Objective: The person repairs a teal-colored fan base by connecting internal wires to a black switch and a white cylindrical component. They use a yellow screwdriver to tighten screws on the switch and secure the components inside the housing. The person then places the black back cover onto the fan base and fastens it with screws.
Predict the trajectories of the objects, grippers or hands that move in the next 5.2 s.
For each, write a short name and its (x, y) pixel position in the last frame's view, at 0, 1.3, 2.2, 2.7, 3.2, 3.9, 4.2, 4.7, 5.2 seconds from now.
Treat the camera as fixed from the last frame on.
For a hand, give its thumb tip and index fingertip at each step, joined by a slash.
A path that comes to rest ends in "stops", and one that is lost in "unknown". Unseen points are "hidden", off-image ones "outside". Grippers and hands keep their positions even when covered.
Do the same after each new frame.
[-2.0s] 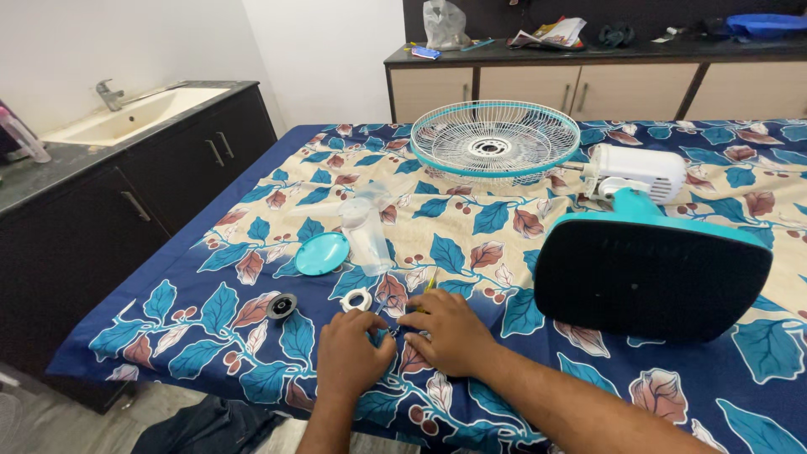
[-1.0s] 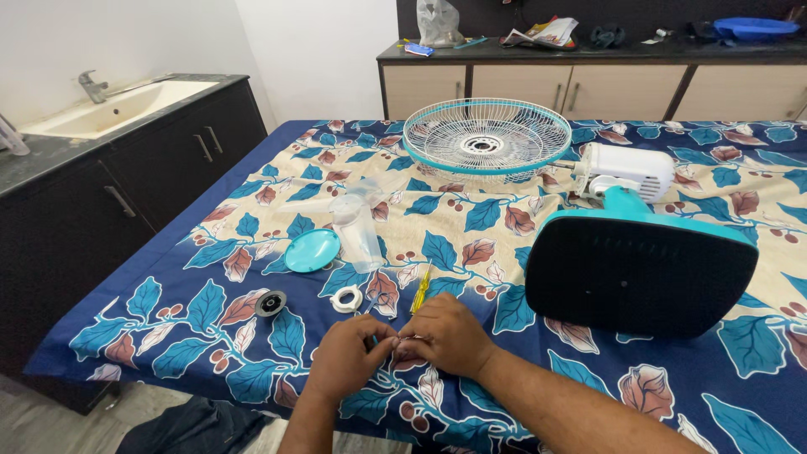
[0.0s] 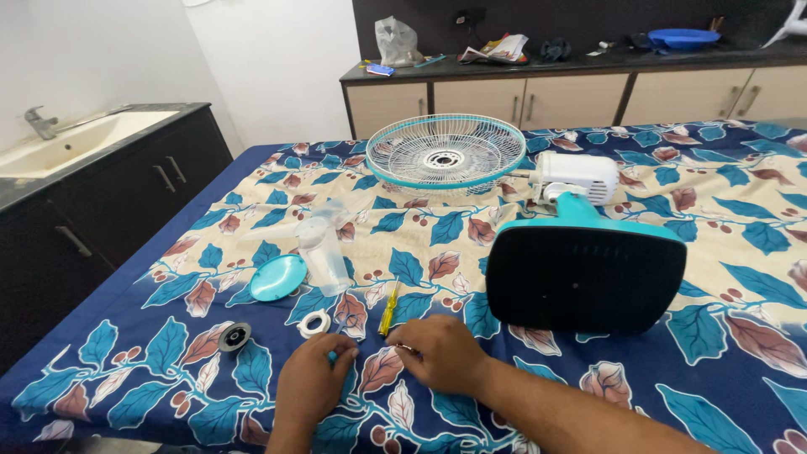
yellow screwdriver: (390, 310) (390, 310) (390, 310) (390, 310) (390, 310) (397, 296) (381, 316) (346, 337) (338, 327)
left hand: (355, 352)/(350, 348) (499, 305)/(493, 303) (505, 317)/(492, 312) (506, 317)/(488, 298) (506, 318)/(490, 304) (423, 319)/(409, 302) (379, 329)/(369, 308) (351, 349)/(340, 330) (332, 349)/(326, 327)
right hand: (400, 355)/(397, 347) (682, 303)/(689, 305) (669, 305)/(676, 308) (672, 304)/(671, 302) (668, 304)/(667, 303) (582, 370)/(582, 365) (491, 399)/(486, 377) (394, 370)/(391, 324) (422, 384)/(416, 354)

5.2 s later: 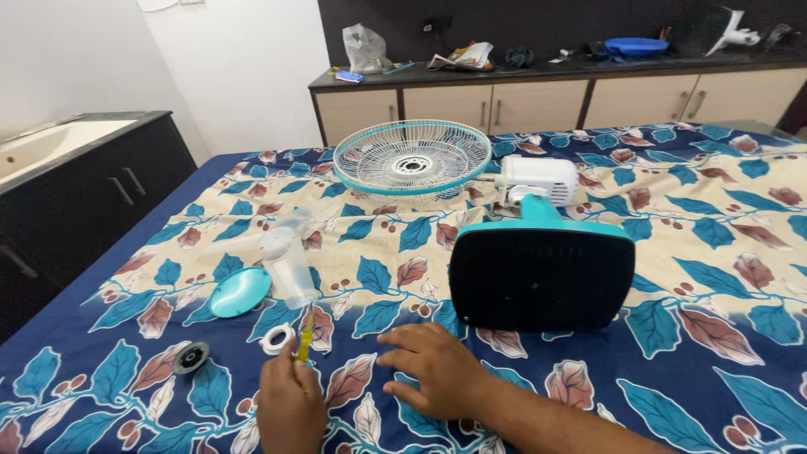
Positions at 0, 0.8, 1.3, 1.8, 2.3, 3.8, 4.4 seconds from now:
yellow screwdriver: (306, 338) (441, 304) (434, 315) (458, 342) (457, 351) (456, 343) (456, 345)
left hand: (298, 362)/(293, 339) (442, 318)/(431, 315) (442, 321)/(425, 314) (461, 353)/(441, 339) (468, 357)/(450, 346) (462, 353)/(449, 348) (466, 353)/(445, 342)
right hand: (390, 392)/(383, 363) (579, 300)/(610, 260) (581, 293)/(614, 260) (576, 295)/(597, 289) (456, 328)/(452, 343) (456, 321)/(456, 339) (459, 332)/(458, 338)

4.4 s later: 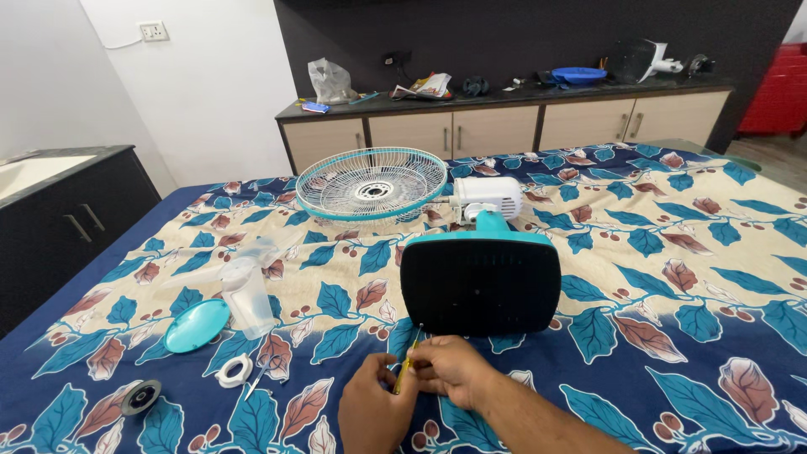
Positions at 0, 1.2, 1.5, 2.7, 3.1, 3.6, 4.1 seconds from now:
right hand: (412, 351)/(411, 357) (403, 349)/(406, 361) (407, 351)/(407, 361) (412, 345)/(413, 357) (406, 344)/(409, 362) (411, 348)/(418, 347) (528, 295)/(574, 267)

